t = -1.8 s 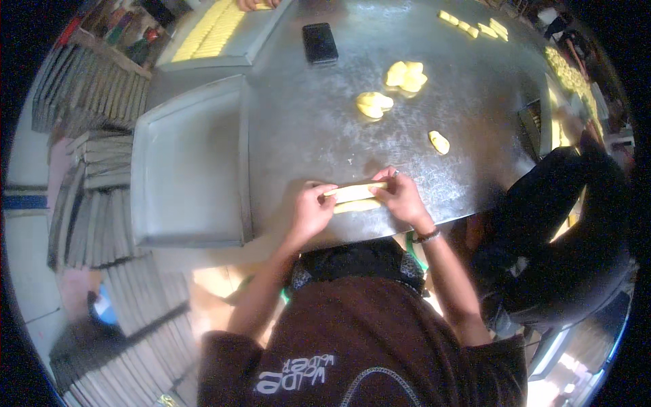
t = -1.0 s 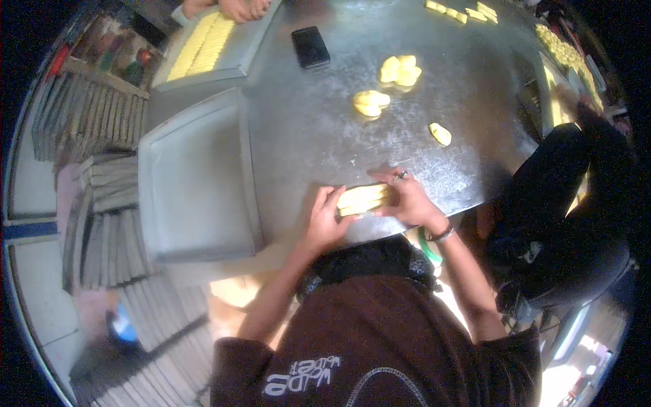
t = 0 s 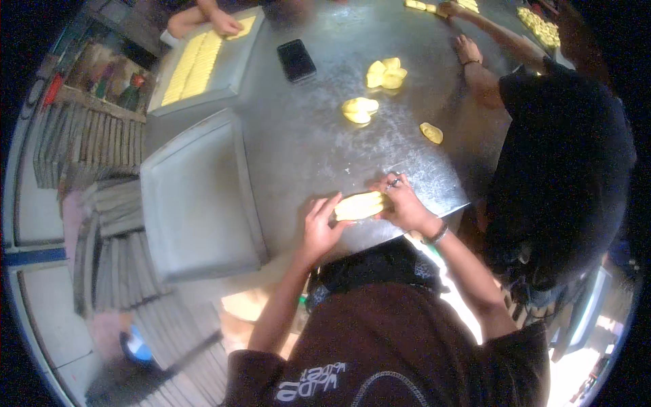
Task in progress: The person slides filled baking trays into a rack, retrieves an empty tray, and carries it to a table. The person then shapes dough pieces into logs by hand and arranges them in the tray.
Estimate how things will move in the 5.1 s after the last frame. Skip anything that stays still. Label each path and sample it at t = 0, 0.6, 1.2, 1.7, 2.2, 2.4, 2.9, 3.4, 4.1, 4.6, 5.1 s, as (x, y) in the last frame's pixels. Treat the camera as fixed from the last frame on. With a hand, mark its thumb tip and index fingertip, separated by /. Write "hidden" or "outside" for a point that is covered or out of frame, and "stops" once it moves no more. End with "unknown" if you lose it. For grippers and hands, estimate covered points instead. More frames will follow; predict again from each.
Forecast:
bunch of yellow dough logs: (360, 206) (368, 200) (380, 192) (368, 194) (341, 186) (356, 184) (341, 176) (326, 200) (177, 256) (241, 233) (258, 217)
left hand: (352, 223)/(340, 195) (361, 217)/(345, 189) (371, 210)/(359, 182) (360, 209)/(346, 181) (348, 203)/(333, 174) (345, 191)/(341, 173) (324, 190)/(318, 174) (305, 215)/(299, 197) (171, 263)/(168, 252) (230, 243)/(231, 230) (238, 231)/(240, 218)
right hand: (378, 218)/(372, 192) (391, 198)/(396, 182) (396, 185)/(401, 173) (380, 185)/(384, 175) (360, 174)/(358, 164) (373, 172)/(377, 164) (357, 166)/(355, 157) (347, 187)/(345, 178) (182, 252)/(179, 245) (244, 222)/(245, 212) (267, 207)/(268, 194)

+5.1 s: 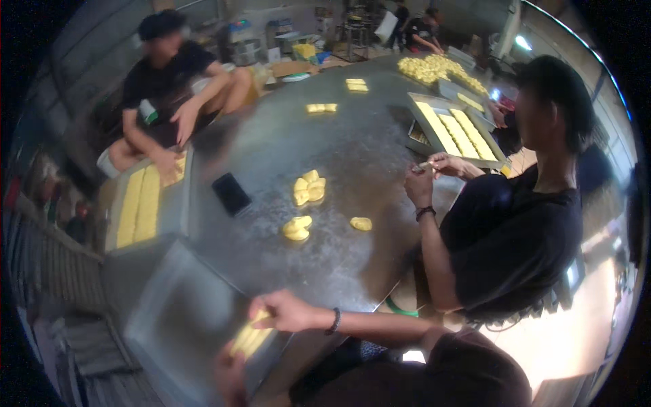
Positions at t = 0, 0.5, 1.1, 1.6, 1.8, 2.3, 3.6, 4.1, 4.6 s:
bunch of yellow dough logs: (251, 336) (227, 356) (231, 354) (250, 349) (256, 347) (269, 346) (258, 367) (264, 356) (262, 359)
left hand: (237, 352)/(234, 341) (222, 364)/(220, 357) (231, 360)/(223, 350) (248, 361)/(240, 351) (252, 351)/(244, 338) (272, 352)/(263, 346) (253, 371)/(250, 366) (258, 362)/(249, 358) (266, 375)/(260, 370)
right hand: (259, 326)/(256, 316) (241, 345)/(237, 339) (247, 344)/(242, 338) (254, 328)/(256, 327) (261, 330)/(259, 329) (273, 329)/(274, 327) (272, 352)/(263, 348) (274, 340)/(272, 336) (293, 241)/(301, 235)

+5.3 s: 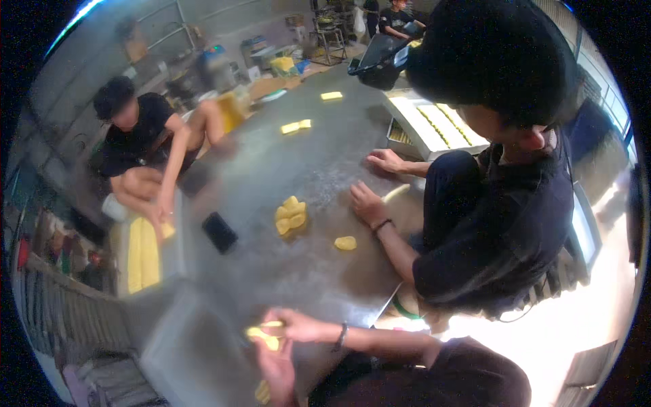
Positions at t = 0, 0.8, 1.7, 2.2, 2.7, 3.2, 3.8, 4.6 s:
yellow dough piece: (267, 338) (278, 379) (283, 354) (287, 354) (295, 357) (276, 365) (296, 355) (306, 352)
yellow dough piece: (264, 335) (280, 315) (264, 268) stops
small yellow dough piece: (270, 326) (298, 232) stops
left hand: (254, 343)/(258, 328) (278, 368)/(276, 362) (267, 360)/(274, 355) (276, 355)/(280, 348) (277, 357)/(279, 355) (257, 367)/(269, 359) (291, 355)/(296, 346) (294, 355)/(293, 351)
right hand: (265, 331)/(264, 329) (276, 308)/(275, 306) (291, 354)/(286, 349) (293, 353)/(288, 352) (295, 355)/(290, 356) (287, 371)/(275, 366) (300, 351)/(297, 346) (304, 349)/(301, 349)

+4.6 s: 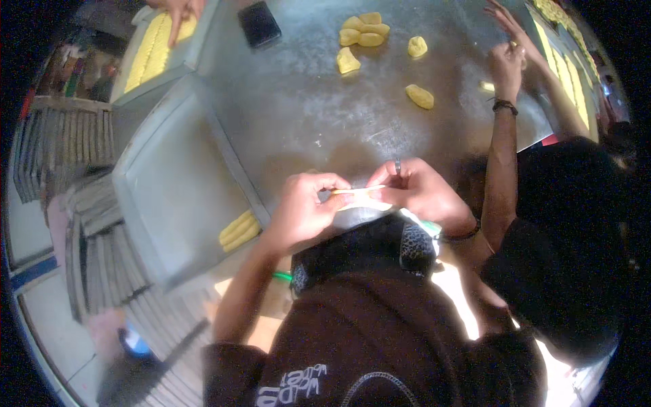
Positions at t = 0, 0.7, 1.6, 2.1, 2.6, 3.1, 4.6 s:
yellow dough piece: (361, 198) (352, 172) (356, 176) (357, 175) (353, 164) (356, 177) (351, 163)
left hand: (350, 197)/(350, 190) (336, 171)/(319, 155) (336, 179)/(323, 160) (338, 174)/(323, 160) (335, 163)/(319, 152) (338, 176)/(323, 164) (334, 171)/(334, 161)
right hand: (373, 196)/(369, 193) (360, 173)/(371, 157) (365, 177)/(374, 160) (372, 167)/(381, 151) (365, 154)/(373, 138) (366, 164)/(375, 151) (365, 164)/(367, 153)

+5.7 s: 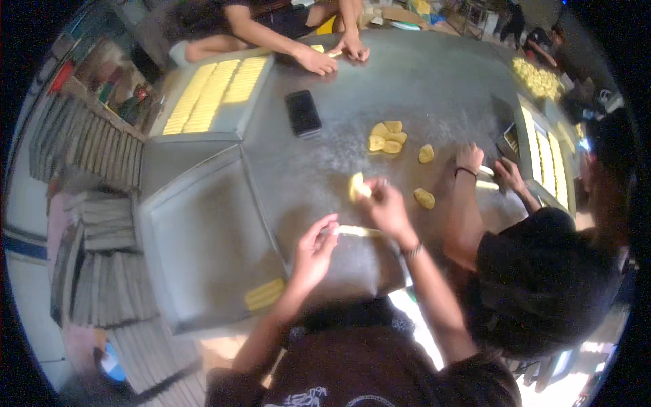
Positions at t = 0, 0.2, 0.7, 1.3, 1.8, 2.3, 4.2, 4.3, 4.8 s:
yellow dough piece: (358, 188) (340, 242) (355, 246) (343, 259) (272, 268) (269, 262) (359, 268) (357, 267) (361, 254)
left hand: (345, 233)/(342, 222) (338, 238)/(336, 229) (344, 231)/(348, 240) (326, 233)/(331, 236) (273, 261)/(284, 253) (280, 266)/(291, 260) (350, 266)/(337, 243) (348, 267)/(334, 244) (353, 254)/(337, 229)
right hand: (364, 197)/(369, 191) (350, 251)/(352, 238) (360, 245)/(352, 236) (360, 260)/(356, 260) (298, 289)/(293, 272) (289, 271)/(288, 260) (375, 266)/(386, 255) (372, 269)/(379, 258) (372, 251)/(386, 244)

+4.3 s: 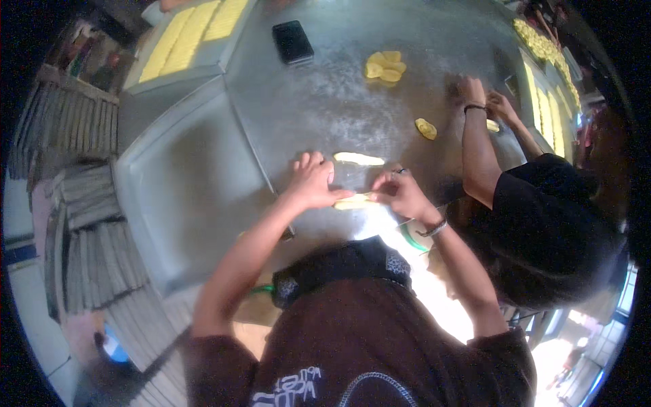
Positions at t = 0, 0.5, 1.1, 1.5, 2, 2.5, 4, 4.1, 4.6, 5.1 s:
yellow dough piece: (359, 159) (359, 159) (359, 159) (359, 159) (353, 162) (360, 176) (363, 196) (369, 194) (368, 190) (358, 158)
yellow dough piece: (355, 201) (360, 187) (353, 204) (348, 208) (350, 204) (371, 195) (369, 201) (375, 200) (377, 197) (370, 160)
left hand: (345, 202)/(328, 177) (349, 187)/(330, 161) (342, 200)/(326, 178) (337, 204)/(324, 185) (336, 199)/(321, 182) (352, 189)/(353, 172) (351, 206)/(354, 188) (355, 206)/(358, 189) (355, 199)/(365, 190) (348, 162)/(354, 149)
right hand: (371, 204)/(378, 192) (370, 184)/(385, 176) (363, 197)/(376, 185) (360, 202)/(375, 194) (363, 177)/(374, 165) (379, 180)/(374, 172) (382, 206)/(382, 190) (385, 209)/(385, 190) (397, 185)/(393, 178) (394, 152)/(394, 152)

